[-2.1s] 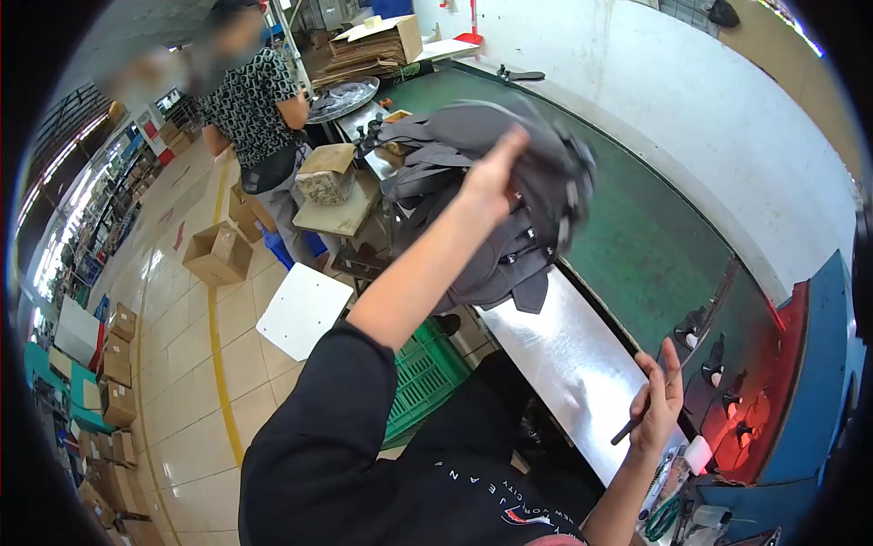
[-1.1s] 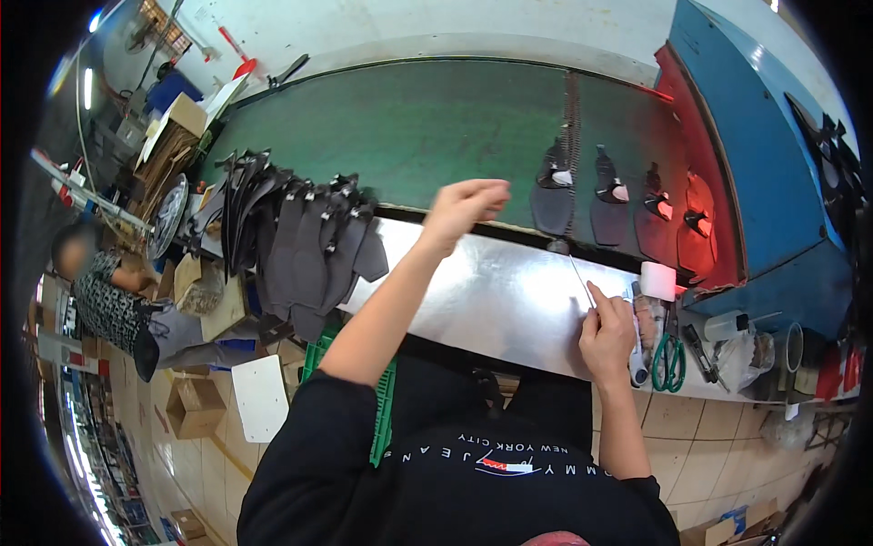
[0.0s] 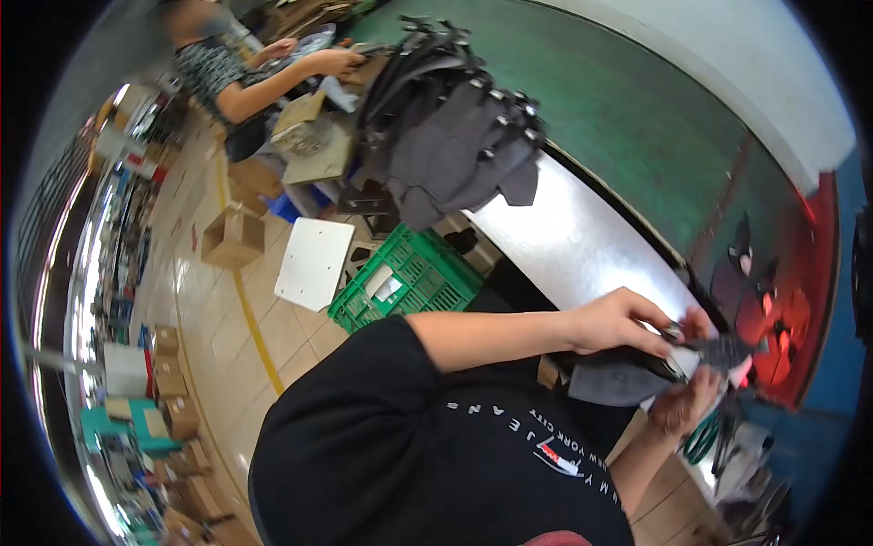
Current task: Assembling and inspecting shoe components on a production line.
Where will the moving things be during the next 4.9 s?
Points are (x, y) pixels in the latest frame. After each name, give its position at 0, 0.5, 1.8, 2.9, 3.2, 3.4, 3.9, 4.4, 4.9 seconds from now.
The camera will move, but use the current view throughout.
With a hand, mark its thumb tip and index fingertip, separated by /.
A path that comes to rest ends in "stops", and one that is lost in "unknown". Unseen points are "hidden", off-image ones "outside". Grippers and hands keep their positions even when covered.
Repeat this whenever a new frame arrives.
black shoe sole: (641, 374) (605, 346) (589, 367) (591, 351) (583, 362) (582, 363) (588, 355) (575, 362) (571, 372)
black shoe heel with metal tip: (678, 352) (572, 314) (574, 339) (588, 331) (584, 330) (586, 331) (586, 326) (552, 348) (545, 359)
left hand: (663, 346)/(676, 326) (556, 315)/(574, 291) (547, 341)/(578, 327) (563, 337)/(594, 315) (562, 333)/(589, 316) (564, 333)/(591, 316) (566, 330)/(588, 318) (557, 323)/(576, 331) (557, 343)/(564, 349)
right hand: (706, 369)/(705, 335) (594, 371)/(619, 351) (591, 382)/(609, 348) (586, 367)/(589, 355) (573, 374)/(582, 357) (570, 369)/(583, 355) (574, 367)/(584, 356) (581, 363)/(594, 357) (570, 367)/(582, 370)

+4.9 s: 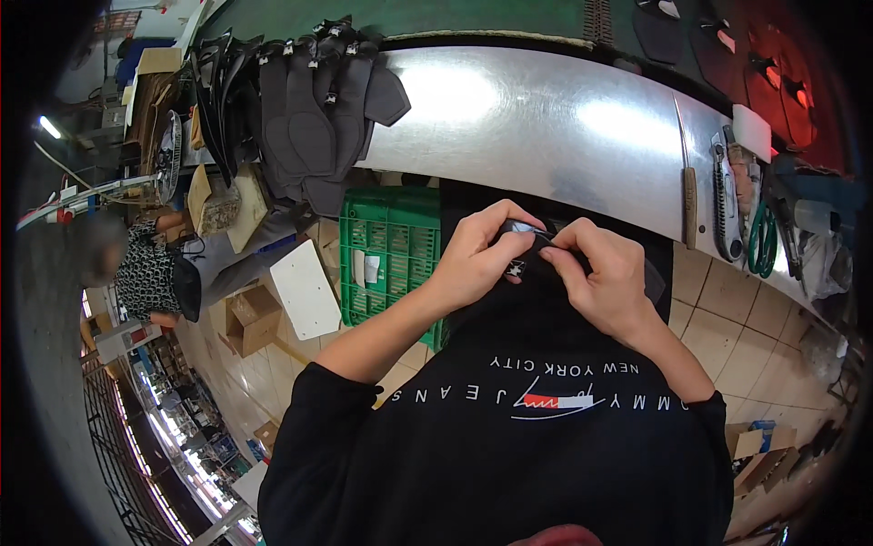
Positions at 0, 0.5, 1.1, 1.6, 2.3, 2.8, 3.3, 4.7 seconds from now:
wooden-handled awl: (687, 175) (687, 175) (687, 175) (545, 234) (540, 241) (552, 228) (553, 211) (682, 153)
black shoe sole: (562, 253) (549, 248) (509, 120) (554, 117) (610, 164) (606, 196) (461, 78) (450, 91)
black shoe heel with metal tip: (517, 262) (508, 260) (444, 188) (497, 214) (509, 218) (495, 221) (517, 213) (407, 156)
left hand: (522, 233)/(537, 232) (522, 231)/(529, 227) (433, 169)/(446, 154) (490, 169)/(504, 173) (461, 151)/(514, 182) (403, 172)/(506, 189) (457, 131)/(510, 149) outside
right hand: (554, 251)/(567, 248) (555, 246)/(559, 236) (686, 151)/(697, 125) (562, 240)/(546, 193) (548, 253)/(545, 195) (560, 236)/(542, 232) (561, 230)/(555, 227) (674, 181)/(680, 145)

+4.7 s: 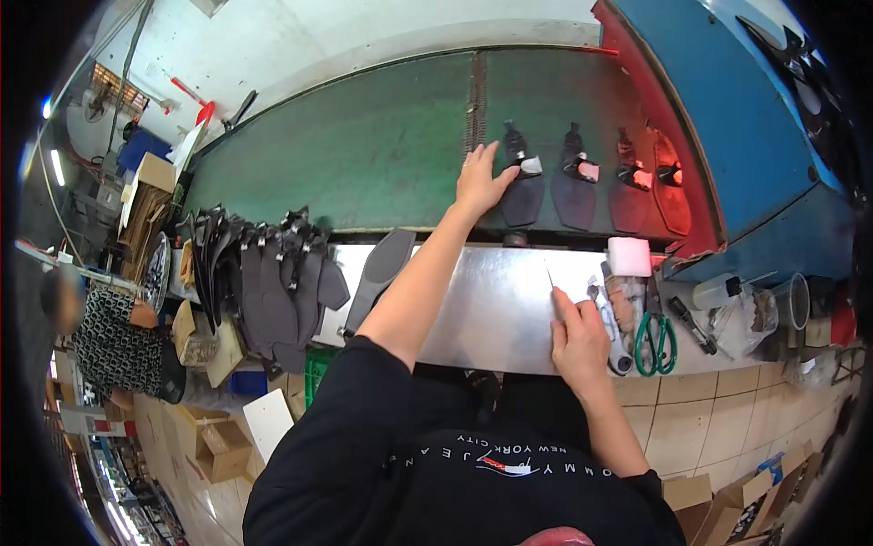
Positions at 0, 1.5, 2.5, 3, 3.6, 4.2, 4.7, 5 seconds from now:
wooden-handled awl: (558, 303) (566, 329) stops
black shoe sole: (521, 184) (461, 389) (465, 389) (465, 394) (461, 401) (464, 401) (463, 402) (469, 396)
black shoe heel with metal tip: (525, 165) (415, 375) (421, 378) (423, 384) (417, 389) (421, 400) (429, 391) (435, 377)
left hand: (515, 170)/(498, 150) (410, 385)/(412, 357) (422, 392)/(425, 362) (425, 397)/(428, 366) (419, 397)/(424, 373) (413, 402)/(426, 384) (420, 400)/(435, 375) (418, 386)/(438, 362)
right hand: (560, 325)/(561, 295) (459, 413)/(454, 367) (464, 412)/(454, 376) (463, 414)/(452, 378) (459, 421)/(447, 382) (456, 416)/(445, 391) (454, 412)/(446, 380) (458, 407)/(450, 393)

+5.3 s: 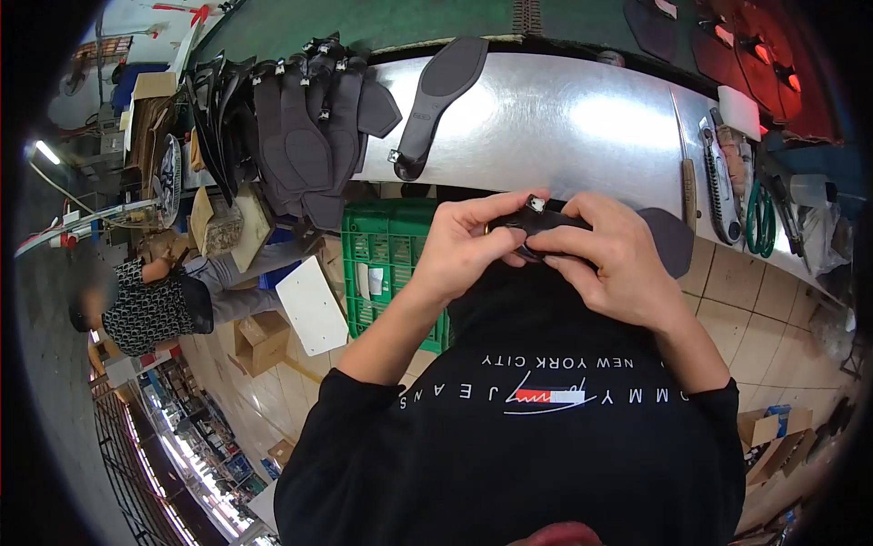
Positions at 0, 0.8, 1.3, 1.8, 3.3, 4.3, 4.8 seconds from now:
wooden-handled awl: (686, 167) (686, 167) (686, 167) (686, 167) hidden (579, 182) (601, 186)
black shoe sole: (573, 232) (570, 239) (569, 244) (574, 254) (518, 118) (570, 126) (548, 118)
black shoe heel with metal tip: (533, 212) (530, 211) (511, 259) (520, 269) (479, 211) (504, 226) (508, 217)
left hand: (517, 233)/(536, 193) (513, 227)/(536, 198) (503, 203)/(531, 211) (522, 219)/(536, 233) (468, 172)/(490, 172) (498, 169)/(528, 184) (494, 158)/(525, 170)
right hand: (562, 258)/(551, 242) (549, 266)/(549, 250) (554, 253)/(566, 242) (553, 253)/(566, 252) (602, 215)/(587, 178) (559, 207)/(555, 209) (557, 201)/(551, 194)

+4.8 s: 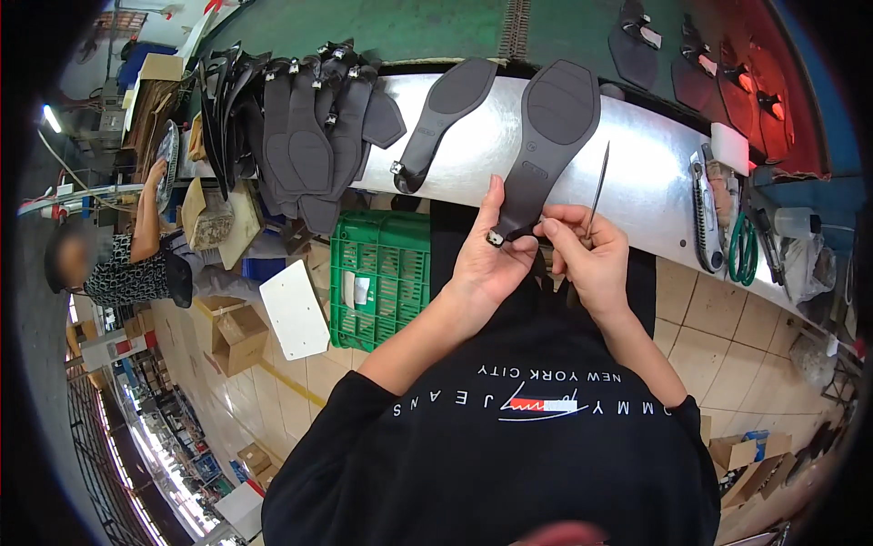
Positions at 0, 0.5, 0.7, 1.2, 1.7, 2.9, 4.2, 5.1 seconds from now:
wooden-handled awl: (593, 212) (584, 209) (576, 198) (532, 244) (524, 264) (516, 243) (582, 233) (562, 245)
black shoe sole: (548, 143) (570, 145) (555, 149) (563, 152) (569, 169) (424, 160) (460, 142) (444, 169)
black shoe heel with metal tip: (502, 235) (513, 236) (495, 224) (493, 229) (487, 230) (489, 246) (564, 208) (565, 229)
left hand: (494, 178)/(522, 191) (510, 179)/(531, 193) (494, 177)/(517, 189) (499, 181)/(512, 194) (438, 176)/(497, 196) (443, 167)/(480, 199) (534, 210)/(529, 156) (537, 247)/(523, 176)
right hand: (550, 223)/(545, 216) (550, 216)/(554, 218) (569, 215)/(564, 196) (546, 250)/(538, 208) (534, 266)/(525, 224) (537, 249)/(540, 246) (579, 217)/(563, 186) (561, 249)/(541, 216)

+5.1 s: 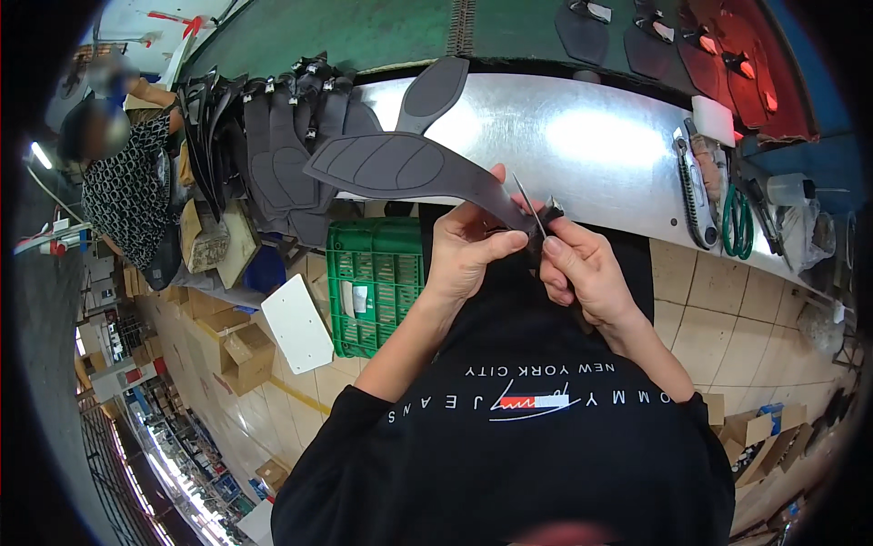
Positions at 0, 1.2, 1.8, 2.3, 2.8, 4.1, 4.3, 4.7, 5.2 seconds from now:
wooden-handled awl: (544, 235) (625, 215) (636, 155) (657, 150) hidden (665, 176) stops
black shoe sole: (423, 171) (390, 107) stops
black shoe heel with metal tip: (548, 218) (365, 176) stops
black shoe sole: (582, 27) (582, 27) (582, 27) (593, 1) (670, 174) (563, 247) (560, 247) (560, 254) (566, 252)
black shoe heel with metal tip: (592, 10) (592, 10) (592, 10) outside (591, 169) (506, 227) (505, 228) (513, 239) (526, 241)
left hand: (523, 239)/(503, 170) (356, 153)/(365, 134) (575, 10)/outside (571, 12)/outside (567, 175)/(573, 145) (504, 243)/(505, 207) (504, 246)/(507, 209) (506, 255)/(518, 214) (507, 253)/(528, 217)
right hand: (548, 239)/(526, 207) (623, 188)/(601, 168) (649, 160)/(646, 138) (668, 160)/(670, 133) (650, 178)/(636, 134) (576, 275)/(569, 224) (576, 275)/(569, 223) (571, 277)/(563, 223) (568, 273)/(563, 225)

